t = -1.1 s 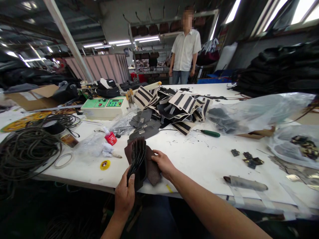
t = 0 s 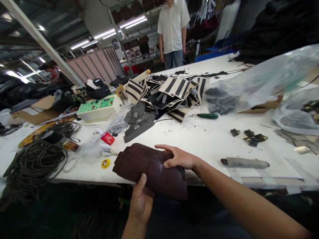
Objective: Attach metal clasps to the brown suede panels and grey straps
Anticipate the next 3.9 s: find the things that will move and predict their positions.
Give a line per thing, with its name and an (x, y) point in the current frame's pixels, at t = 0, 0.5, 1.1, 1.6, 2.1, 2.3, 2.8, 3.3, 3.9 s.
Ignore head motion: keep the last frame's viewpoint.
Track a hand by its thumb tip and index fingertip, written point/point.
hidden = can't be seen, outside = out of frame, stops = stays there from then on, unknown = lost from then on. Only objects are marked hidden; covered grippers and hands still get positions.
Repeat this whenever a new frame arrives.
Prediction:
stack of brown suede panels: (147, 169) (153, 164) (144, 156) (155, 152) (156, 150) (156, 149) (157, 149) stops
brown suede panel with grey and white backing: (155, 176) (160, 168) (149, 159) (160, 154) (162, 152) (161, 150) (163, 152) (168, 156) (168, 156)
gold metal clasp: (235, 132) (235, 132) (235, 132) (232, 132) (229, 132) (208, 137) (172, 151) (173, 152) (180, 179)
left hand: (143, 171)/(144, 163) (156, 163)/(151, 155) (154, 152)/(153, 147) (158, 148)/(155, 143) (160, 147)/(156, 144) (160, 146)/(156, 143) (166, 158)/(166, 163) (169, 160)/(172, 171) (179, 181)/(174, 173)
right hand: (164, 165)/(154, 147) (172, 155)/(161, 143) (168, 144)/(167, 135) (224, 132)/(226, 127) (231, 134)/(228, 131) (211, 140)/(206, 133) (178, 153)/(177, 154) (178, 153)/(179, 158) (183, 180)/(186, 187)

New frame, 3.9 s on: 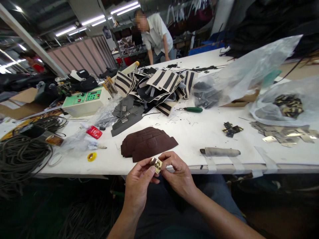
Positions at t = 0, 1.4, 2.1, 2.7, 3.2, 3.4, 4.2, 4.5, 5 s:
brown suede panel with grey and white backing: (154, 147) (154, 147) (154, 147) (154, 147) (154, 147) (155, 145) (155, 153) (159, 159) (166, 172)
gold metal clasp: (157, 165) (162, 179) (162, 166) (156, 159) (156, 159) (160, 149) (161, 150) (164, 159) (174, 183)
left hand: (155, 167)/(152, 161) (160, 181)/(154, 177) (158, 170)/(150, 156) (153, 165)/(140, 148) (150, 163)/(149, 152) (146, 150)/(144, 141) (150, 153)/(154, 147) (157, 165)/(163, 155) (166, 186)/(176, 176)
right hand: (159, 166)/(161, 172) (169, 191)/(169, 178) (164, 169)/(164, 166) (158, 161)/(157, 161) (157, 160)/(158, 162) (161, 151)/(161, 153) (162, 152)/(163, 155) (165, 162)/(166, 166) (175, 184)/(177, 193)

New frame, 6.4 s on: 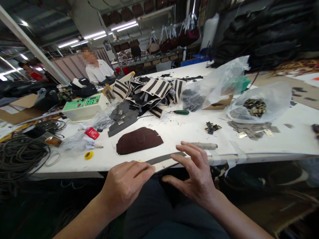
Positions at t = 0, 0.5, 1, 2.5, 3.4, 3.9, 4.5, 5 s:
brown suede panel with grey and white backing: (158, 163) (155, 170) (151, 167) (162, 167) stops
left hand: (147, 175)/(155, 171) (146, 180)/(154, 175) (141, 176)/(146, 172) (164, 193)/(166, 173) (169, 186)/(171, 169) (169, 182)/(172, 168) (164, 180)/(171, 169) (164, 194)/(170, 170)
right hand: (166, 174)/(172, 158) (164, 178)/(162, 171) (161, 172)/(157, 170) (168, 159)/(172, 161) (193, 156)/(193, 157) (220, 133)/(218, 133) (245, 135)/(247, 135) (236, 133)/(240, 135)

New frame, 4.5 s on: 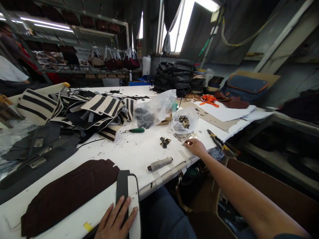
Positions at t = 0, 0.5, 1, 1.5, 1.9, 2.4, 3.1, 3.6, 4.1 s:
small metal backing plate: (187, 142) (184, 141) (172, 144) (132, 205) stops
left hand: (130, 226)/(137, 207) outside/(136, 210) outside/(135, 209) outside/(134, 213) outside/(132, 207) outside/(129, 202) outside/(132, 203) outside/(132, 201) (132, 237)/(132, 201)
right hand: (186, 143)/(186, 142) (181, 142)/(183, 142) (172, 143)/(173, 144) (132, 198)/(133, 198) (132, 200)/(131, 201) (131, 197)/(131, 199) (134, 196)/(129, 198) (135, 195)/(130, 196) (150, 169)/(148, 162)

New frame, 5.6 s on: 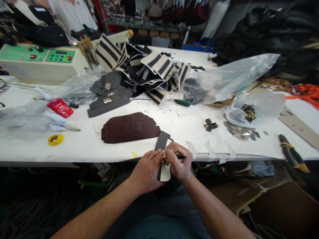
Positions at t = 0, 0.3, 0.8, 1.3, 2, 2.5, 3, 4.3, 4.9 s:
brown suede panel with grey and white backing: (163, 157) (163, 156) (164, 166) (168, 176) (169, 172) (169, 169) (164, 166) (106, 97) (106, 97)
brown suede panel with grey and white backing: hidden hidden hidden hidden hidden hidden hidden (143, 139) (165, 148)
small metal backing plate: (165, 161) (164, 160) (167, 160) (162, 167) (164, 160) (165, 158) (158, 160) (105, 94) (105, 94)
grey tape-wrapped metal tool: (175, 157) (178, 154) (185, 176) (196, 140) (178, 147) (188, 147) (188, 135) (195, 133) (195, 134)
left hand: (166, 176)/(168, 155) (165, 177)/(168, 155) (174, 202)/(172, 166) (167, 171)/(164, 173) (169, 160)/(169, 168) (169, 162)/(169, 168) (162, 168)/(162, 173) (145, 135)/(143, 133) (166, 142)/(164, 141)
right hand: (173, 147)/(175, 160) (174, 148)/(177, 160) (176, 180)/(173, 177) (185, 144)/(188, 148) (180, 130)/(182, 142) (176, 142)/(179, 154) (180, 133)/(184, 138) (191, 134)/(189, 129) (227, 129)/(225, 123)

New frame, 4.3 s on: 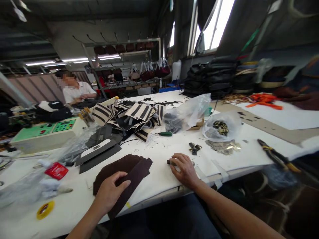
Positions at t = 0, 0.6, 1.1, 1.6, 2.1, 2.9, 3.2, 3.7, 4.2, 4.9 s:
brown suede panel with grey and white backing: (131, 184) (155, 188) (151, 189) (151, 179) (151, 179) (151, 179) (151, 179) (149, 187) (151, 192) (158, 209)
gold metal clasp: hidden hidden (202, 150) (155, 198) (154, 205) (152, 194) (150, 187) (151, 176) (155, 182) (165, 200)
left hand: (129, 180)/(129, 177) (152, 181)/(152, 179) (148, 180)/(148, 176) (154, 194)/(155, 191) (151, 203)/(153, 205) (146, 200)/(147, 197) (143, 189)/(144, 188) (145, 185)/(144, 181) (149, 191)/(153, 180) (158, 212)/(165, 195)
right hand: (172, 165)/(169, 161) (205, 151)/(201, 146) (204, 152)/(203, 154) (160, 199)/(159, 203) (157, 207)/(157, 213) (156, 194)/(155, 198) (153, 184)/(153, 188) (153, 177)/(153, 180) (158, 184)/(158, 188) (167, 202)/(168, 209)

